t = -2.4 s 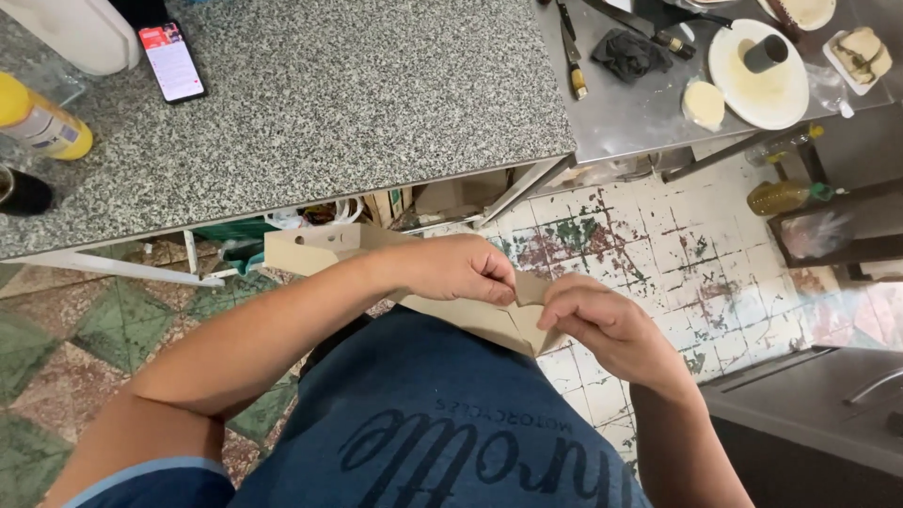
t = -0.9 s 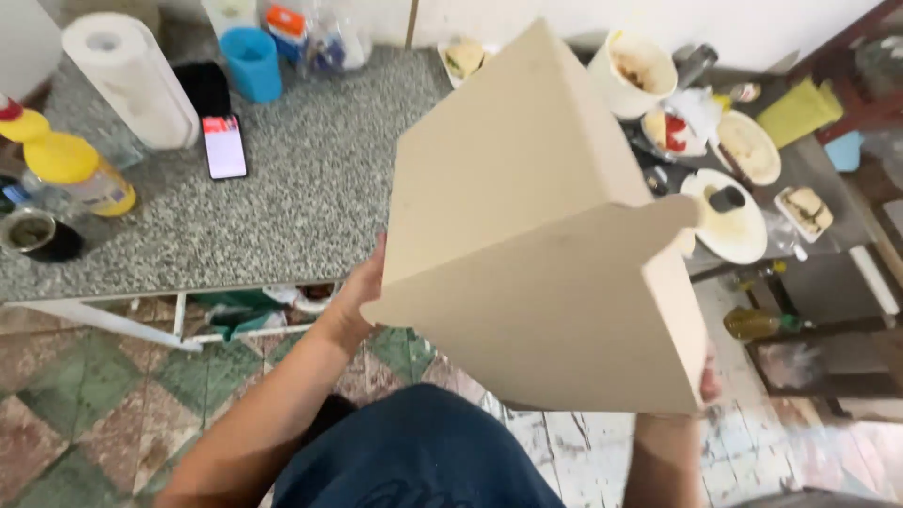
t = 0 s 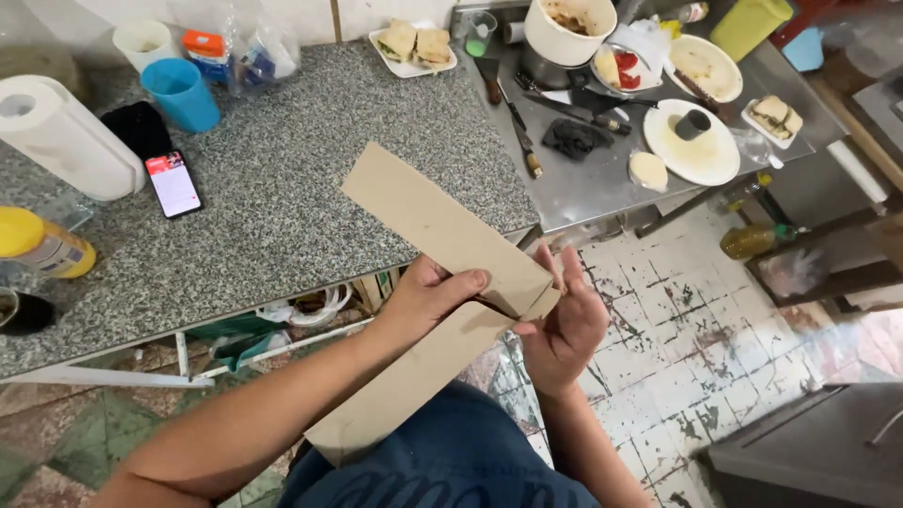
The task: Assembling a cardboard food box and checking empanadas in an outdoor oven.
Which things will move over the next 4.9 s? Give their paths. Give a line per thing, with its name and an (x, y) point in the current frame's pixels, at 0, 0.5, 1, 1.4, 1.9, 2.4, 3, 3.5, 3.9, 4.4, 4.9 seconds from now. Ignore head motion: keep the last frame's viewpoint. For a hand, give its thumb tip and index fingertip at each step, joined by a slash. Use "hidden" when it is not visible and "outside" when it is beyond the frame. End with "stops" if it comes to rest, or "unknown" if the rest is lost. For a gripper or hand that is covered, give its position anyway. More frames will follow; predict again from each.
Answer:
brown cardboard food box: (451, 303) (441, 290) (435, 306) (424, 308) (426, 321) (420, 318) (430, 288) (487, 255) (427, 328) (440, 331) (409, 338)
left hand: (485, 277)/(487, 250) (466, 259)/(468, 253) (473, 285)/(479, 274) (472, 294)/(479, 280) (464, 310)/(470, 298) (468, 279)/(473, 268) (457, 288)/(480, 278) (427, 332)/(433, 326) (450, 354)/(448, 350) (454, 352)/(444, 367) (459, 350)/(449, 354)
right hand: (511, 324)/(560, 274) (485, 348)/(501, 303) (484, 327)/(502, 303) (477, 329)/(481, 310) (481, 332)/(476, 317) (478, 347)/(493, 306) (515, 281)/(522, 255) (514, 264)/(507, 251) (469, 294)/(449, 294) (498, 344)/(475, 329) (485, 355)/(467, 314)

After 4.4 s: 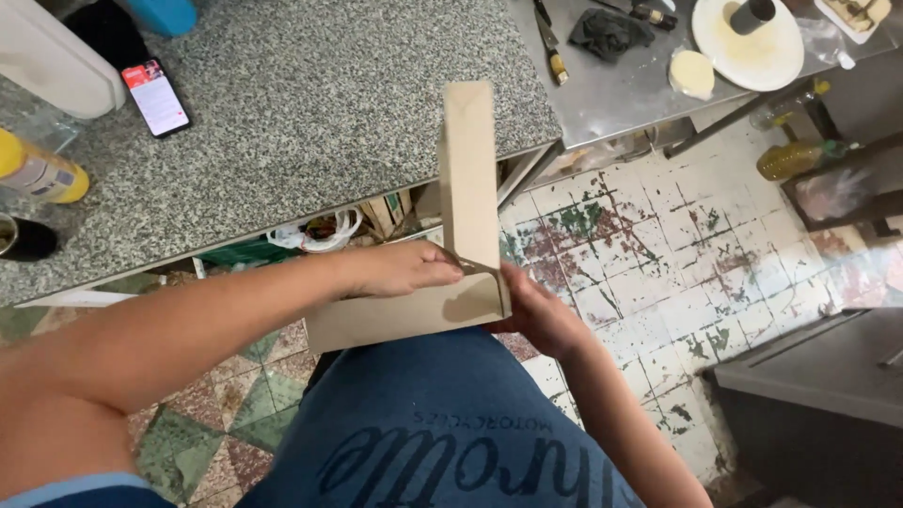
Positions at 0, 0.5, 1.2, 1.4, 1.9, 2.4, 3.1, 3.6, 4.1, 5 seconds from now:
brown cardboard food box: (451, 254) (418, 262) (465, 189) (450, 196) (431, 219) (503, 155) (464, 158) (478, 168) (462, 153) (439, 108)
left hand: (466, 276)/(457, 291) (472, 274)/(462, 279) (482, 267)/(473, 277) (486, 257)/(479, 269) (491, 251)/(489, 253) (410, 138)/(418, 126) (370, 76)/(386, 86) (379, 123)/(405, 117) (357, 65)/(397, 90) (390, 81)/(378, 99)
right hand: (514, 267)/(489, 252) (499, 279)/(481, 236) (522, 236)/(522, 211) (515, 243)/(521, 212) (504, 267)/(514, 224) (582, 212)/(570, 213) (543, 183)/(531, 176) (536, 162)/(542, 165) (532, 144)/(541, 135) (503, 178)/(510, 144)

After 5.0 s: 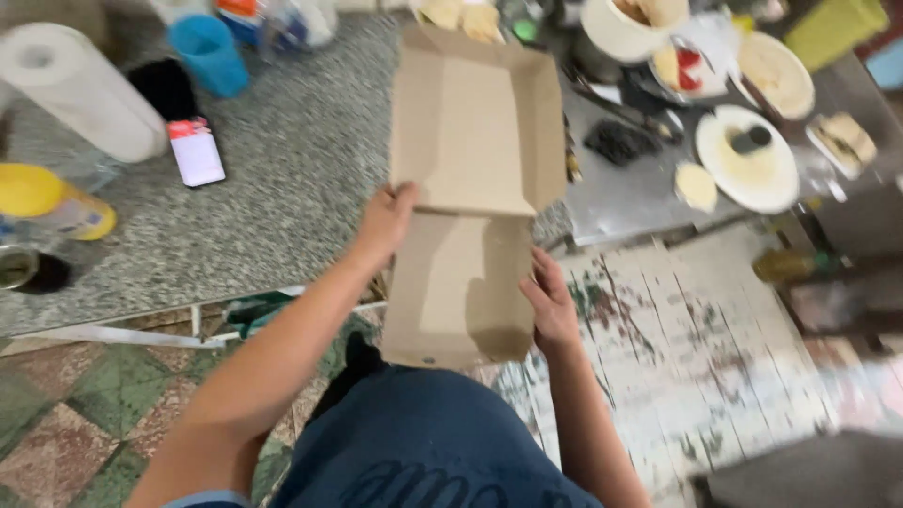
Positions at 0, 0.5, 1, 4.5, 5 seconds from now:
brown cardboard food box: (468, 209) (430, 161) (335, 73) hidden hidden
left hand: (428, 183)/(412, 190) (383, 147)/(386, 149) (285, 66)/(282, 72) outside outside
right hand: (521, 281)/(531, 249) (490, 232)/(504, 215) (483, 218)/(495, 218) unknown

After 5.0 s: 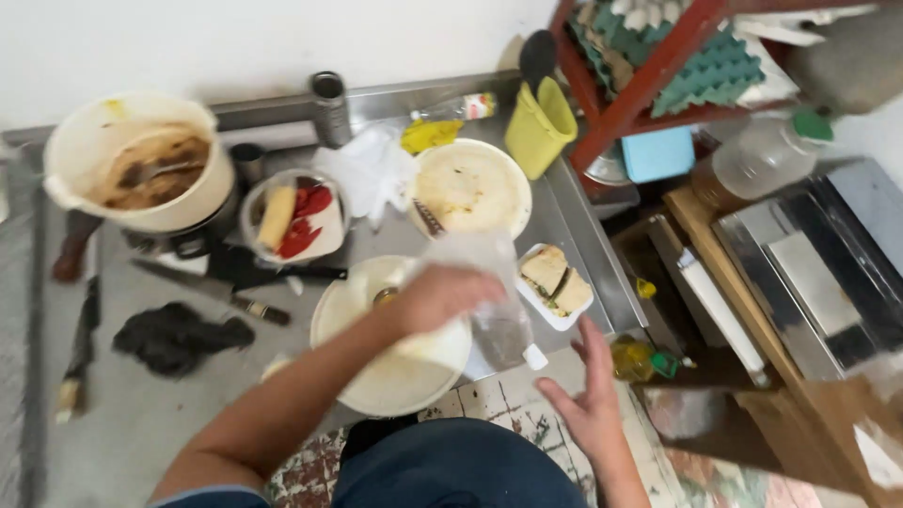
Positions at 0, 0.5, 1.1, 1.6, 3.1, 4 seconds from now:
translucent plastic liner sheet: (468, 271) outside outside outside outside outside
left hand: (492, 296)/(501, 303) outside outside outside outside outside
right hand: (537, 388)/(580, 325) (393, 485)/(392, 480) outside outside outside outside

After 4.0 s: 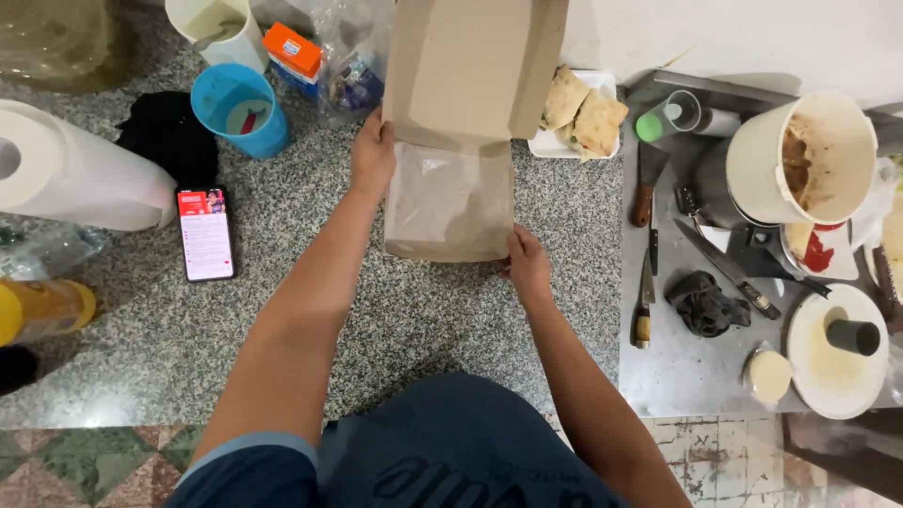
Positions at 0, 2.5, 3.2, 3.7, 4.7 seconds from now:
left hand: (386, 120)/(384, 103) (507, 469)/(516, 461) outside outside outside
right hand: (511, 233)/(511, 226) outside outside outside outside

